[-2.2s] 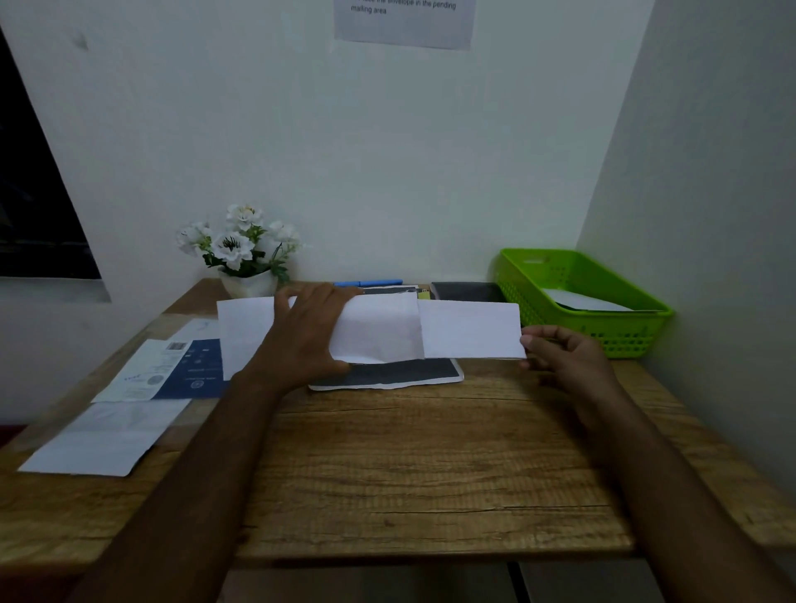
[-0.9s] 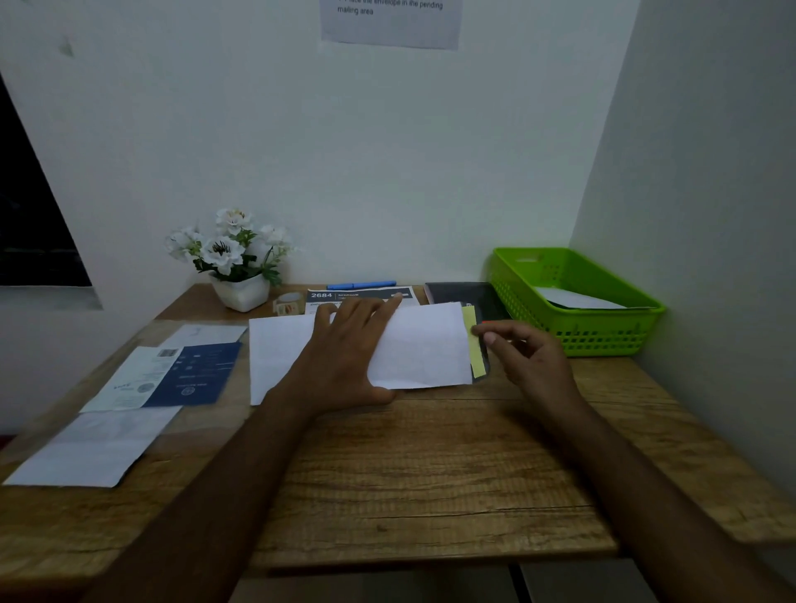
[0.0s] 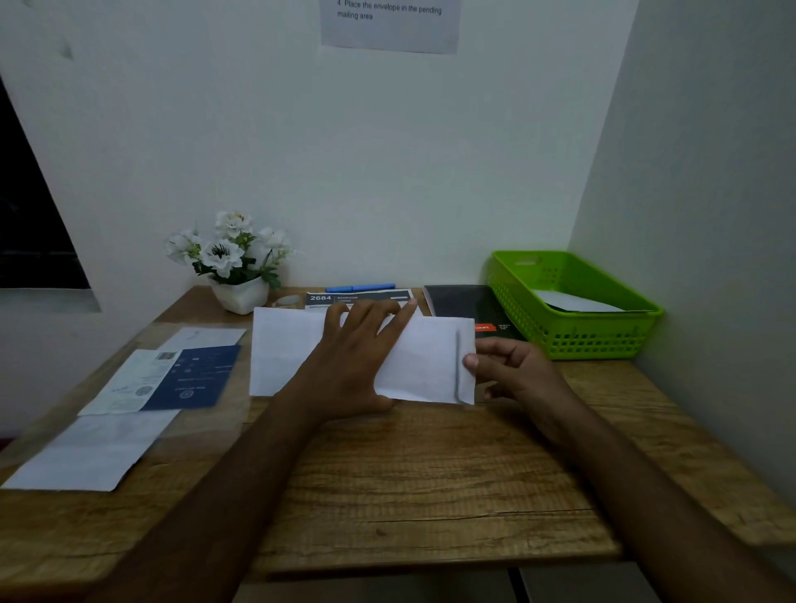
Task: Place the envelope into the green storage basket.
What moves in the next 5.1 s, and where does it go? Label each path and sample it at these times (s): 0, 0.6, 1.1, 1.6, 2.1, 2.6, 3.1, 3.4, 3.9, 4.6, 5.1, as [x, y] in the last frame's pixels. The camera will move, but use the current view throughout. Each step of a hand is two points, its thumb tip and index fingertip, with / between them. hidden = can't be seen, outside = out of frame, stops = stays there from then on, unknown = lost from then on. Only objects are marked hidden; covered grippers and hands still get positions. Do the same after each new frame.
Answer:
white envelope: [363, 354] [401, 307] [423, 323] [411, 298] [424, 322] [436, 424] [430, 447] stops
roll of stamps: [287, 302] [287, 302] [287, 302] [287, 302] [287, 302] [287, 302] [287, 302] [287, 302] [291, 304] [296, 306] [416, 320]
left hand: [403, 402]/[410, 302] [476, 389]/[462, 342] [416, 332]/[428, 338] [321, 297]/[343, 292] [322, 293]/[342, 304] [339, 392]/[326, 414] [336, 425]/[332, 407] [341, 407]/[338, 403] [328, 321]/[325, 322] [294, 309]/[292, 307] [410, 334]/[415, 332]
right hand: [466, 362]/[460, 352] [466, 349]/[472, 342] [457, 370]/[430, 334] [507, 317]/[514, 300] [518, 324]/[516, 321] [535, 417]/[533, 377] [514, 437]/[521, 414] [511, 394]/[511, 396] [433, 340]/[431, 347] [439, 339]/[435, 343] [430, 341]/[430, 324]

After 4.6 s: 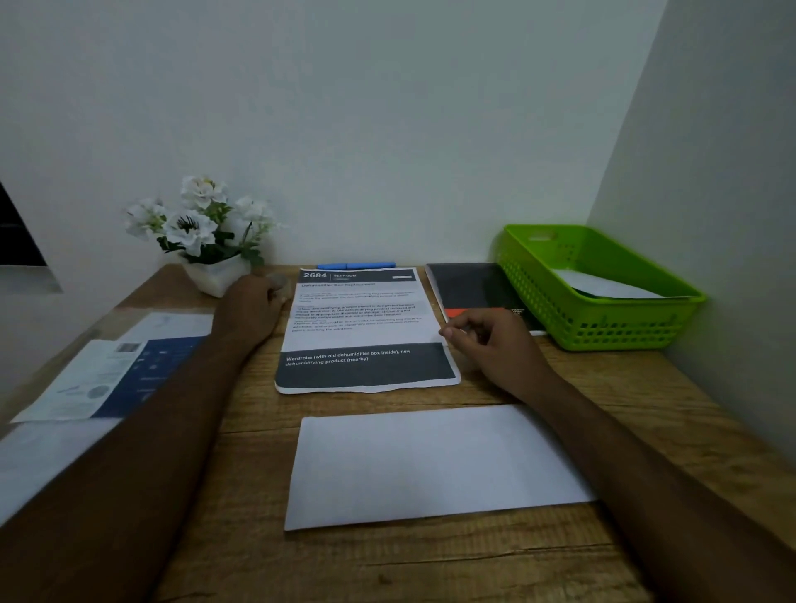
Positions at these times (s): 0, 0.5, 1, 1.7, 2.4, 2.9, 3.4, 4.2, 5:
roll of stamps: [281, 288] [423, 309] [437, 314] [429, 313] [429, 318] [321, 280] [288, 287] [277, 295] [277, 295]
left hand: [279, 292]/[277, 289] [415, 325]/[420, 322] [441, 334]/[439, 331] [423, 335]/[431, 327] [424, 327]/[429, 327] [321, 294]/[321, 291] [282, 298]/[284, 292] [435, 327]/[426, 325] [429, 294]/[440, 305]
right hand: [447, 329]/[443, 333] [438, 333]/[438, 313] [438, 330]/[445, 298] [444, 329]/[452, 312] [451, 316]/[451, 311] [460, 310]/[460, 309] [447, 322]/[446, 312] [445, 322]/[445, 316] [454, 315]/[446, 309]

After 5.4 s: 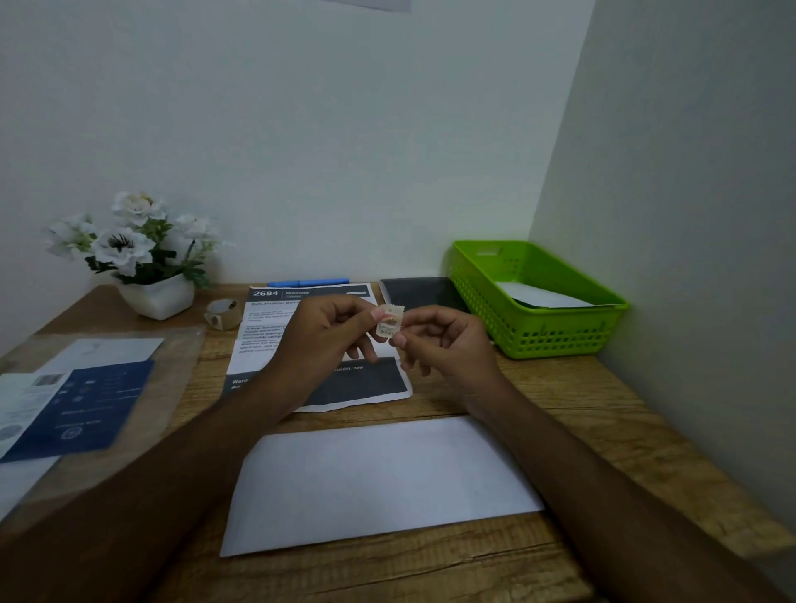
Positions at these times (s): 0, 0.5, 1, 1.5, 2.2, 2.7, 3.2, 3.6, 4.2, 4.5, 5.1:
white envelope: [379, 480] [379, 480] [396, 483] [392, 497] [389, 488] [386, 492] [383, 490] [382, 487] [379, 490] [382, 486] [425, 450]
postage stamp: [389, 321] [399, 331] [491, 395] [495, 424] [489, 416] [489, 418] [486, 416] [488, 419] [486, 419] [488, 417] [520, 383]
left hand: [377, 306]/[390, 314] [387, 313]/[397, 322] [464, 428]/[452, 405] [488, 446]/[474, 425] [470, 402]/[477, 410] [481, 402]/[486, 416] [475, 402]/[480, 408] [475, 401]/[479, 407] [483, 397]/[480, 413] [482, 393]/[480, 408] [469, 389]/[466, 390]
right hand: [392, 338]/[399, 321] [406, 328]/[405, 323] [497, 400]/[498, 389] [501, 425]/[506, 421] [501, 412]/[500, 417] [496, 412]/[503, 424] [492, 411]/[499, 418] [489, 414]/[508, 412] [484, 429]/[488, 415] [497, 419]/[494, 408] [526, 375]/[518, 388]

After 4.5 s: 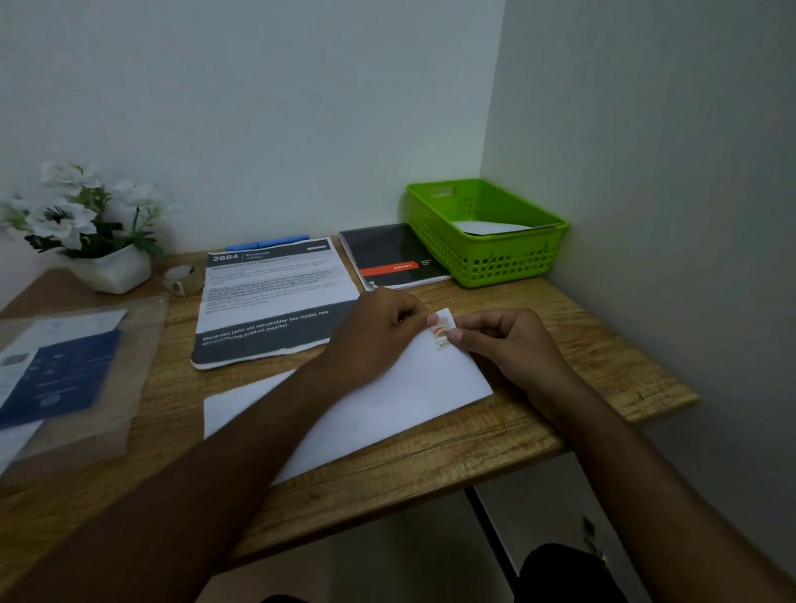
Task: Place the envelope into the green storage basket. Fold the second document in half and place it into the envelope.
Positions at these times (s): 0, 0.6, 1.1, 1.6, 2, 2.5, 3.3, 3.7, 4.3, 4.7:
white envelope: [352, 403] [379, 359] [451, 257] [489, 165] [500, 183] [505, 220] stops
postage stamp: [442, 334] [464, 298] [520, 205] [546, 207] [552, 205] [545, 212] [536, 223] stops
left hand: [434, 314]/[435, 328] [410, 300]/[409, 303] [462, 307]/[431, 290] [500, 230]/[449, 185] [515, 228]/[468, 196] [515, 226]/[498, 229] [478, 244]/[470, 230] [396, 265]/[396, 256] [269, 331]/[266, 315] [276, 370]/[274, 335]
right hand: [450, 335]/[446, 326] [469, 290]/[463, 302] [538, 196]/[523, 204] [549, 204]/[544, 205] [551, 199]/[549, 205] [543, 209]/[536, 219] [555, 224]/[546, 236] [472, 235]/[457, 253] [310, 328]/[306, 311] [325, 363]/[314, 333]

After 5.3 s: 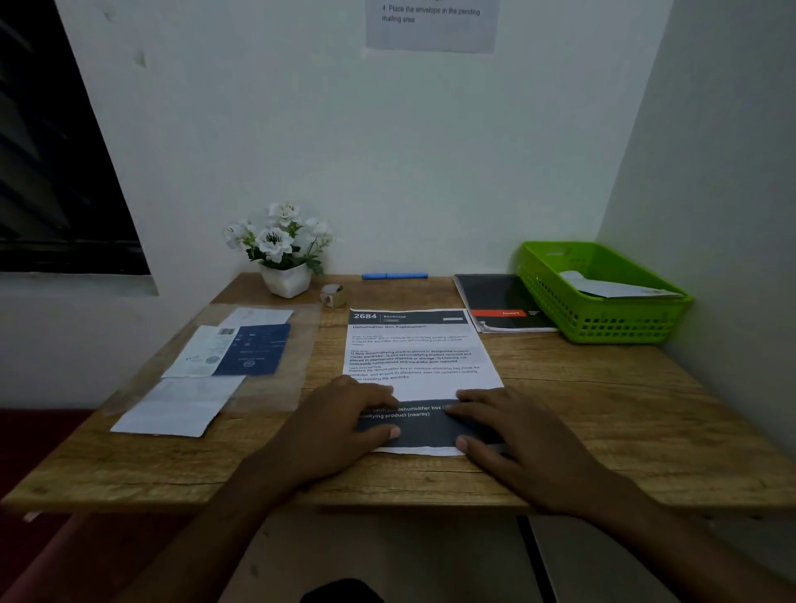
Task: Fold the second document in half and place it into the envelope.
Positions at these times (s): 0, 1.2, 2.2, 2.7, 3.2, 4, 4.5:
printed document with dark bands: [417, 370] [428, 393] [426, 385] [422, 375] [415, 377] [422, 383] [420, 382]
left hand: [401, 428]/[404, 395] [375, 336]/[352, 321] [363, 342]/[361, 326] [349, 334]/[359, 324] [350, 321]/[360, 322] [378, 353]/[368, 329] [375, 356]/[367, 326]
right hand: [456, 438]/[442, 399] [443, 332]/[449, 309] [449, 335]/[451, 291] [473, 318]/[455, 313] [482, 328]/[454, 336] [451, 350]/[448, 320] [449, 349]/[456, 321]

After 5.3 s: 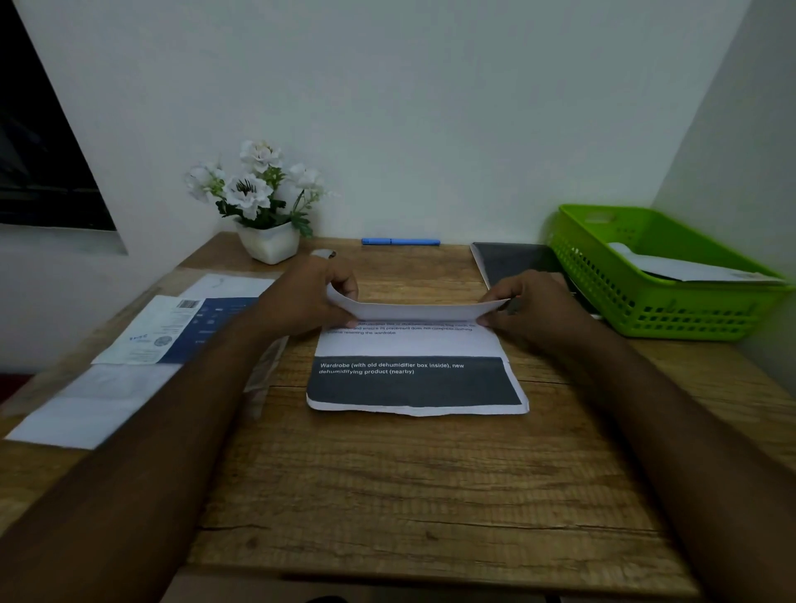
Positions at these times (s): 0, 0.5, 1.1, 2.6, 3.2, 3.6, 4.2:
left hand: [357, 331]/[353, 309] [330, 316]/[354, 318] [364, 359]/[370, 318] [329, 322]/[347, 317] [340, 331]/[372, 327] [369, 356]/[380, 331] [355, 332]/[365, 325]
right hand: [476, 321]/[474, 315] [492, 308]/[467, 318] [461, 352]/[451, 307] [492, 326]/[460, 329] [418, 350]/[402, 329] [423, 364]/[408, 342] [495, 335]/[489, 333]

